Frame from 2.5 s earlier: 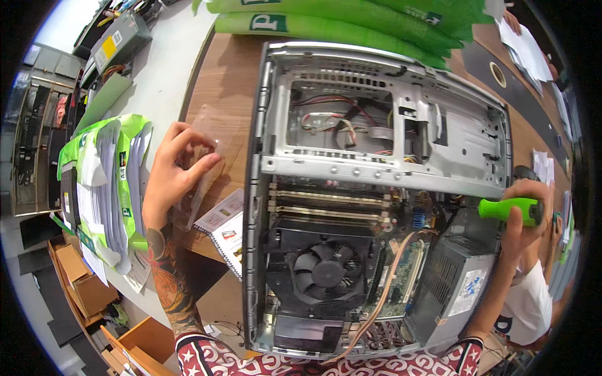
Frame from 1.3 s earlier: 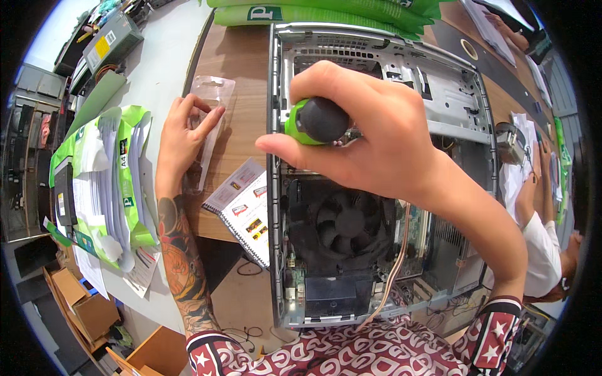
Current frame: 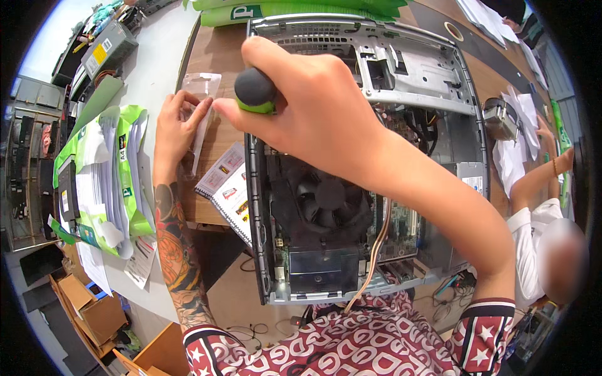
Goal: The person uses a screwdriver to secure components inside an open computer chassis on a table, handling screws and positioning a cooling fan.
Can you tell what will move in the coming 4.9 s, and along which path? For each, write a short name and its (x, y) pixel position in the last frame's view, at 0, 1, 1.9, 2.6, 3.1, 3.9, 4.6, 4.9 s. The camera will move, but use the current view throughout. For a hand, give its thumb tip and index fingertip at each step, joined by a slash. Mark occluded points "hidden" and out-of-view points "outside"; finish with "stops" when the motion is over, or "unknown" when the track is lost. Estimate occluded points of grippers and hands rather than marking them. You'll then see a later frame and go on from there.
green and black screwdriver: (256, 92) (252, 86) (250, 99) (249, 95) (253, 97) (251, 101) (250, 105) (308, 67)
clear plastic blister package: (198, 120) hidden hidden hidden hidden hidden hidden (206, 108)
left hand: (209, 103)/(195, 102) (255, 123)/(257, 84) (241, 124)/(249, 91) (243, 120)/(247, 90) (252, 120)/(259, 95) (259, 117)/(260, 100) (258, 123)/(259, 108) (236, 94)/(235, 81)
right hand: (235, 107)/(259, 74) (232, 103)/(248, 79) (231, 119)/(247, 89) (231, 117)/(246, 87) (232, 112)/(257, 80) (250, 100)/(289, 100) (249, 126)/(293, 100) (291, 77)/(322, 67)

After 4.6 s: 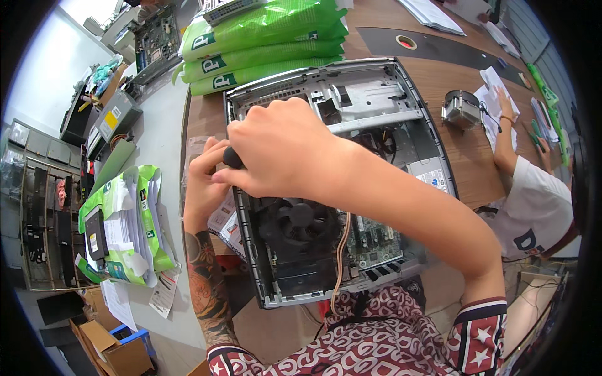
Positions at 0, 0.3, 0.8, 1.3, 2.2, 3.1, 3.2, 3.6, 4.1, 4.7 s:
green and black screwdriver: (233, 158) (259, 127) (310, 139) (300, 147) (274, 252) (274, 257) (276, 258) (278, 253) (276, 252) (277, 265)
clear plastic blister package: hidden (204, 164) (197, 181) (199, 179) (197, 174) (197, 176) (197, 175) (196, 180) stops
left hand: (243, 170)/(243, 159) (223, 152)/(221, 142) (186, 171)/(189, 173) (189, 169)/(190, 165) stops
right hand: (231, 173)/(259, 150) (247, 137)/(270, 124) (305, 123)/(313, 115) (296, 122)/(308, 104) (274, 267)/(263, 240) (278, 273)/(257, 247) (281, 275)/(257, 249) (285, 269)/(264, 241) (284, 263)/(268, 239) (285, 274)/(266, 253)

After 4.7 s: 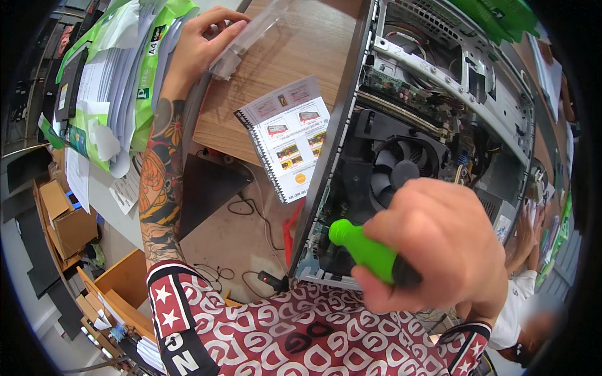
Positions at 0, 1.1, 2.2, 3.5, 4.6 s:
green and black screwdriver: (369, 252) (349, 245) (323, 244) (314, 267) (319, 266)
clear plastic blister package: (248, 39) (275, 41) stops
left hand: (240, 26)/(245, 20) (214, 48)/(235, 25) (303, 253)/(337, 216) (289, 256)/(319, 226) (287, 253)/(326, 236)
right hand: (363, 262)/(372, 235) (341, 262)/(373, 232) (325, 292)/(357, 253) (338, 301)/(335, 292) (336, 300)/(356, 291)

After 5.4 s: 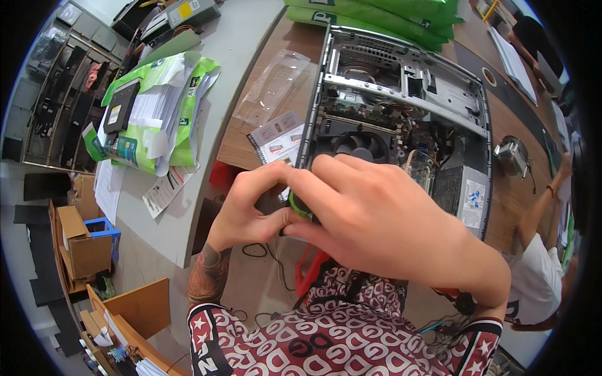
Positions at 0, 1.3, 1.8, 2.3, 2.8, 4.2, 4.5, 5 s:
green and black screwdriver: (299, 203) (306, 201) hidden hidden hidden (317, 191) (334, 187) (335, 192)
left hand: (297, 215)/(298, 185) (292, 215)/(308, 187) (295, 190)/(294, 164) (392, 163)/(389, 140) (388, 166)/(383, 139) (298, 209)/(319, 181) (305, 206)/(322, 187) (303, 206)/(321, 187)
right hand: (305, 229)/(295, 192) (308, 222)/(306, 191) (270, 227)/(269, 196) unknown

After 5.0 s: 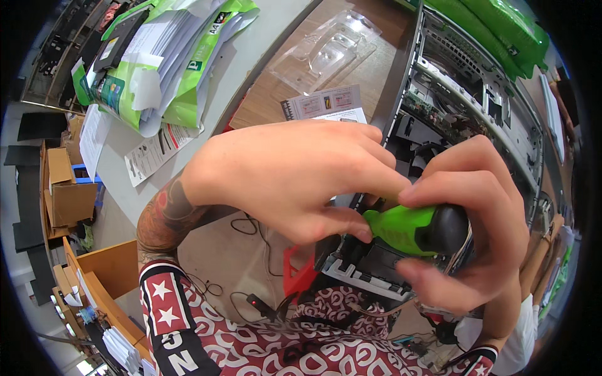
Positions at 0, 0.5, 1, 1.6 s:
right hand: (413, 261)/(416, 197) (404, 265)/(429, 191) (394, 268)/(433, 190) (404, 266)/(412, 189)

